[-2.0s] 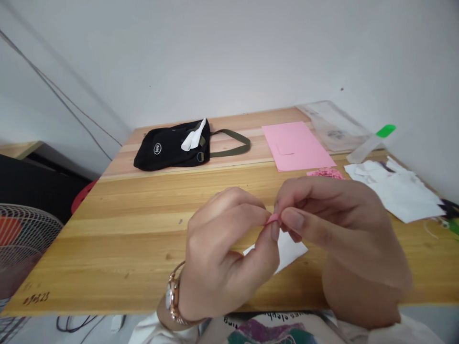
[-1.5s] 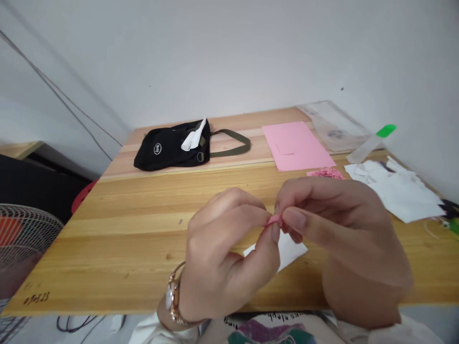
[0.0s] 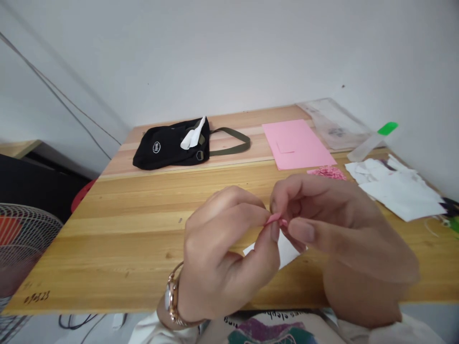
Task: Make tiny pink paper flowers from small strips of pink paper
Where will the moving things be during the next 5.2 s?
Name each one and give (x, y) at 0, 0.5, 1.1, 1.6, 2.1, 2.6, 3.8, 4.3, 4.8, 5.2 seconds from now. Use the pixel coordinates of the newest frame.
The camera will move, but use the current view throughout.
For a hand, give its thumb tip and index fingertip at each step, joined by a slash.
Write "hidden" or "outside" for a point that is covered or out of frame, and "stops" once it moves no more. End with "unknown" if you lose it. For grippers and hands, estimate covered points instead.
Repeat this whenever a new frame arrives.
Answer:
small folded pink paper strip: (277, 219) (277, 219) (275, 218) (269, 218) (269, 218) (268, 218) (283, 229) stops
left hand: (277, 228)/(289, 233) (274, 228)/(286, 231) (272, 227)/(287, 228) (266, 227)/(281, 231) (267, 230)/(281, 232) (270, 228)/(281, 231) (285, 235)/(291, 244) (284, 232)/(290, 240) stops
right hand: (284, 223)/(280, 224) (284, 227)/(279, 222) (281, 229)/(279, 221) (283, 231)/(284, 219) (286, 229)/(279, 227) (291, 227)/(290, 220) (289, 222)/(287, 227) (284, 225)/(287, 228) (287, 214)/(287, 225) (286, 220)/(286, 224)

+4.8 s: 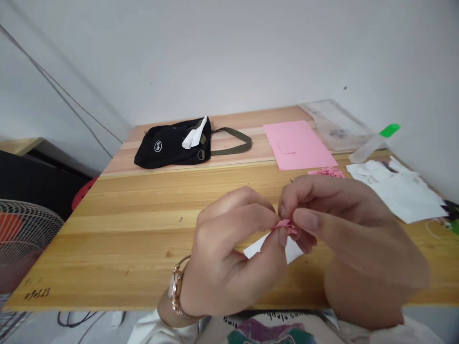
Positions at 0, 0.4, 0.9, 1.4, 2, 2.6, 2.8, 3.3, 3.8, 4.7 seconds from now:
right hand: (290, 212)/(290, 223) (289, 218)/(288, 223) (292, 219)/(289, 225) (286, 224)/(289, 225) (285, 219)/(288, 225) (285, 217)/(285, 222) (285, 214)/(286, 222) (287, 213)/(285, 221) (289, 225)/(286, 224) (288, 226)/(287, 224)

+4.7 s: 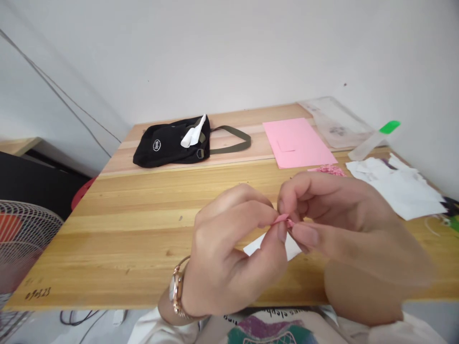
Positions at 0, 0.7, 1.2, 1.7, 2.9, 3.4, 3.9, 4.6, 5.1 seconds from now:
small folded pink paper strip: (283, 219) (280, 218) (279, 217) (282, 220) (280, 219) (282, 220) (283, 220) (275, 214) (283, 218)
left hand: (287, 223)/(294, 235) (283, 227)/(296, 237) (282, 225)/(293, 234) (284, 224)/(293, 235) (283, 227)/(294, 235) (282, 227)/(301, 238) (282, 226)/(297, 236) (275, 224)/(291, 225) (280, 225)/(293, 232)
right hand: (287, 225)/(287, 222) (288, 216)/(285, 221) (284, 216)/(285, 219) (287, 215)/(287, 221) (284, 218)/(285, 222) (285, 226)/(288, 219) (293, 213)/(289, 221) (285, 222)/(278, 218) (285, 226)/(286, 220)

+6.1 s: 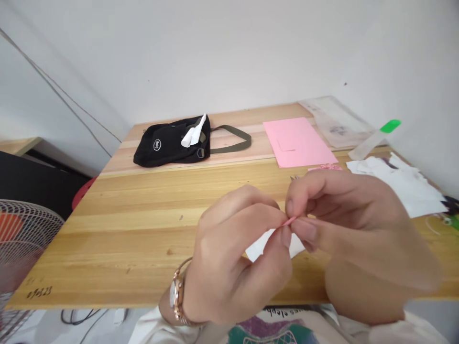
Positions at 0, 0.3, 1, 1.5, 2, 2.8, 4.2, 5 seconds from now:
small folded pink paper strip: (289, 221) (291, 222) (289, 218) (293, 220) (291, 219) (288, 217) (291, 222) (301, 234)
left hand: (287, 225)/(301, 236) (287, 226)/(305, 236) (285, 221)/(298, 234) (288, 223)/(298, 234) (289, 222)/(297, 234) (284, 219)/(293, 231) (293, 227)/(298, 239) (297, 236)/(303, 249)
right hand: (289, 223)/(292, 222) (289, 231)/(293, 222) (301, 213)/(295, 217) (292, 202)/(297, 219) (292, 203)/(294, 216) (293, 209)/(287, 216) (296, 206)/(295, 225) (297, 224)/(304, 236)

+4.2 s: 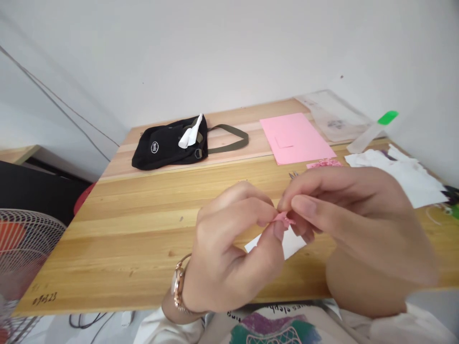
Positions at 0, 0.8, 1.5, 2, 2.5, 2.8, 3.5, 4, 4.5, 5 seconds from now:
small folded pink paper strip: (284, 219) (293, 230) (281, 215) (282, 217) (278, 213) (277, 213) (289, 238) (298, 245) (292, 238) (288, 232)
left hand: (286, 223)/(291, 235) (290, 232)/(296, 245) (280, 218)/(291, 229) (279, 219)/(288, 229) (281, 217)/(292, 227) (281, 217)/(288, 228) (290, 236)/(293, 255) (303, 243)/(305, 264) (293, 237)/(299, 256) (287, 231)/(297, 248)
right hand: (288, 202)/(288, 221) (289, 220)/(297, 232) (287, 213)/(281, 216) (286, 208)/(283, 219) (286, 208)/(284, 220) (287, 211)/(285, 221) (287, 221)/(295, 234) (292, 224)/(302, 237) (287, 225)/(293, 234) (280, 221)/(286, 229)

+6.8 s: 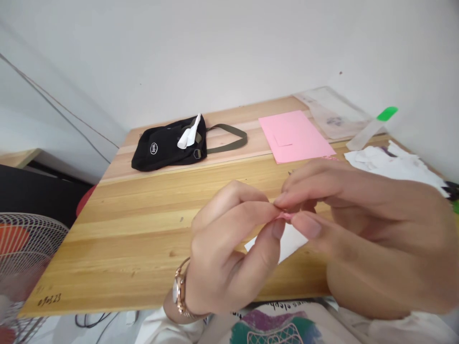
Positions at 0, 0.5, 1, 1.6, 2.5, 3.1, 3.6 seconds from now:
right hand: (293, 221)/(284, 212) (289, 223)/(287, 210) (291, 219)/(291, 220) (290, 220)/(289, 220) (288, 225)/(287, 219) (292, 221)/(285, 222) (289, 220)/(283, 228)

